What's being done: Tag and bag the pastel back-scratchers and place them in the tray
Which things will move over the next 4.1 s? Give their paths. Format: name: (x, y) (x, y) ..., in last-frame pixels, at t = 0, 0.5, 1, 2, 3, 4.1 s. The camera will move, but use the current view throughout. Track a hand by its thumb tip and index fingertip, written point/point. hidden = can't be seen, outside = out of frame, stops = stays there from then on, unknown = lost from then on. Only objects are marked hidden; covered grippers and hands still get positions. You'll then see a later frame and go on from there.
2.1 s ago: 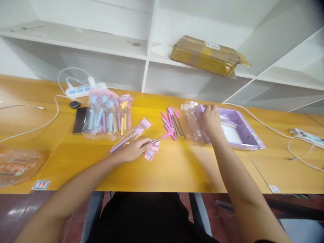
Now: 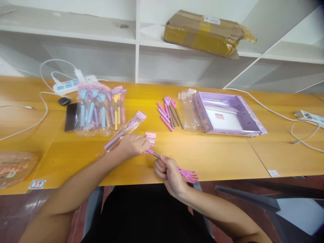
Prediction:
pink back-scratcher: (175, 168) (231, 148) (183, 109) (176, 107) (176, 108) (178, 112)
pink handle grip: (149, 151) (132, 112) (166, 100) (154, 126) (159, 109) (154, 109)
left hand: (147, 139)/(142, 146) (130, 119)/(130, 117) (161, 108)/(162, 102) (154, 134)/(156, 134) (158, 115)/(159, 111) (154, 115)/(155, 108)
right hand: (160, 154)/(169, 168) (206, 146)/(208, 157) (180, 99)/(182, 104) (176, 107)/(176, 105) (175, 111)/(173, 108) (176, 110)/(175, 108)

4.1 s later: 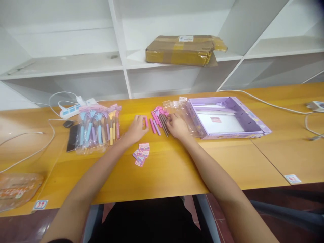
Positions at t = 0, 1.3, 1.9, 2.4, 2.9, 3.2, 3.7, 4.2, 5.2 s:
purple back-scratcher: hidden (125, 143) (131, 149) (130, 154) (119, 147) (125, 149) (135, 148) (138, 145) (146, 157)
clear plastic sleeve: hidden (124, 146) (130, 152) (129, 154) (116, 149) (117, 154) (142, 120) (188, 119) (177, 121)
pink and purple paper tag: hidden (139, 130) (142, 143) (142, 147) (145, 147) (141, 154) stops
left hand: (146, 127)/(147, 121) (141, 135)/(137, 127) (142, 151)/(144, 142) (138, 157)/(144, 146) (128, 148)/(129, 143) (134, 154)/(133, 146) (135, 156)/(138, 157) (134, 151)/(137, 152) (130, 150)/(130, 156)
right hand: (168, 121)/(167, 118) (170, 120)/(168, 120) (140, 146)/(141, 131) (147, 143)/(143, 144) (146, 143)/(148, 145) (137, 149)/(139, 146) (148, 129)/(152, 131) (189, 102)/(188, 101) (132, 152)/(144, 162)

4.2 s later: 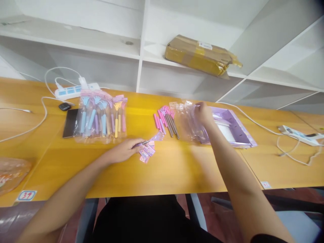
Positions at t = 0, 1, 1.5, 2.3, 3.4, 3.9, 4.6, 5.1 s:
purple back-scratcher: (149, 140) (157, 154) (160, 157) (190, 163) (174, 123) (175, 122) (178, 122) (178, 122)
purple handle grip: hidden hidden (142, 152) (115, 128) (131, 129) (159, 119) (161, 119) (155, 122)
left hand: (144, 146)/(146, 148) (139, 145)/(137, 151) (140, 144)/(138, 151) (117, 127)/(115, 133) (134, 131)/(136, 131) (160, 122)/(162, 118) (117, 111)/(116, 110) (125, 117)/(119, 111)
right hand: (197, 106)/(196, 106) (146, 147)/(155, 158) (151, 149)/(158, 161) (186, 157)/(194, 172) (173, 116)/(173, 118) (178, 124)/(175, 123) (180, 126)/(177, 127) (158, 127)/(157, 122)

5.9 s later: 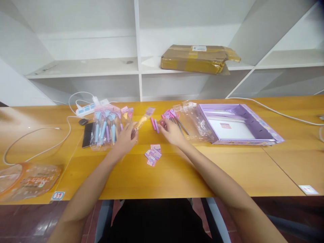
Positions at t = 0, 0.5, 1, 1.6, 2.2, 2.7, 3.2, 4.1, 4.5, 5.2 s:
pink handle grip: (153, 124) (138, 126) stops
yellow back-scratcher: (138, 126) (146, 143) (143, 152) (141, 150) (142, 150) (147, 145) (149, 140) (165, 158) (167, 159) (172, 162)
clear plastic sleeve: (138, 126) (143, 144) (137, 152) (134, 151) (140, 149) (182, 121) (198, 123) (195, 122) stops
pink and purple paper tag: (150, 111) (165, 135) (158, 143) (158, 143) (155, 150) stops
left hand: (135, 132)/(138, 123) (147, 148)/(148, 132) (149, 154)/(152, 146) (146, 150)/(150, 143) (150, 153)/(148, 145) (148, 149)/(144, 151) (144, 144)/(148, 142) (147, 153)/(148, 158) (145, 147)/(144, 154) (149, 145)/(147, 154)
right hand: (158, 125)/(159, 125) (158, 139)/(159, 135) (161, 141)/(163, 133) (161, 139)/(163, 142) (161, 139)/(162, 142) (183, 121)/(184, 124) (197, 112)/(196, 109) (152, 150)/(163, 161) (153, 149)/(164, 161) (159, 153)/(169, 165)

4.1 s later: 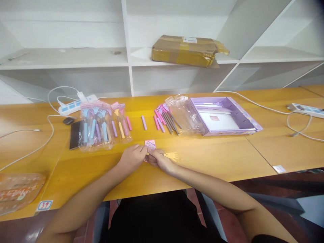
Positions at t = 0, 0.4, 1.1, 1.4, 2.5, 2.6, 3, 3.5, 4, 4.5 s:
yellow back-scratcher: (160, 155) (163, 155) (168, 158) (165, 157) (205, 173) (210, 159) (193, 105) (173, 118) stops
yellow handle grip: hidden (146, 152) (149, 153) (148, 151) (116, 127) (121, 125) (128, 120) (135, 114) (147, 121) (147, 121)
left hand: (142, 151)/(142, 155) (140, 144)/(138, 152) (143, 143)/(142, 152) (142, 142)/(141, 151) (119, 128)/(117, 136) (120, 127)/(119, 129) (128, 128)/(129, 117) (140, 123)/(140, 118) (126, 123)/(124, 118) (122, 133)/(119, 126)
right hand: (147, 148)/(158, 158) (148, 147)/(159, 157) (154, 150)/(165, 161) (148, 148)/(157, 160) (188, 161)/(197, 179) (195, 155)/(198, 168) (182, 112)/(187, 116) (174, 118)/(173, 115) (176, 114)/(174, 115) (168, 129)/(168, 132)

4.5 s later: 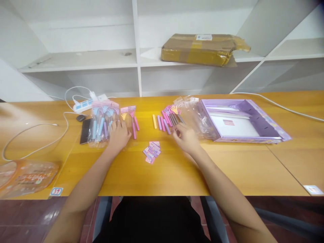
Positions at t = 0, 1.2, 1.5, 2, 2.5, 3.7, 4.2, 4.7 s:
yellow back-scratcher: (124, 122) (143, 152) (135, 162) (132, 162) (135, 160) (148, 151) (146, 142) (159, 160)
clear plastic sleeve: (124, 123) (145, 148) (133, 163) (131, 164) (132, 163) (219, 102) (200, 118) (193, 119)
pink and purple paper tag: (125, 110) (157, 146) (158, 142) (154, 143) (158, 142) (153, 146) stops
left hand: (128, 131)/(125, 125) (154, 159)/(149, 146) (153, 155)/(153, 146) (150, 156)/(155, 149) (150, 155)/(154, 149) (153, 162)/(154, 164) (151, 150)/(154, 157) (153, 158)/(150, 160)
right hand: (174, 130)/(173, 134) (154, 150)/(148, 140) (155, 143)/(155, 135) (157, 144)/(157, 134) (164, 137)/(162, 140) (209, 98)/(206, 98) (197, 103)/(202, 93) (150, 156)/(156, 167)

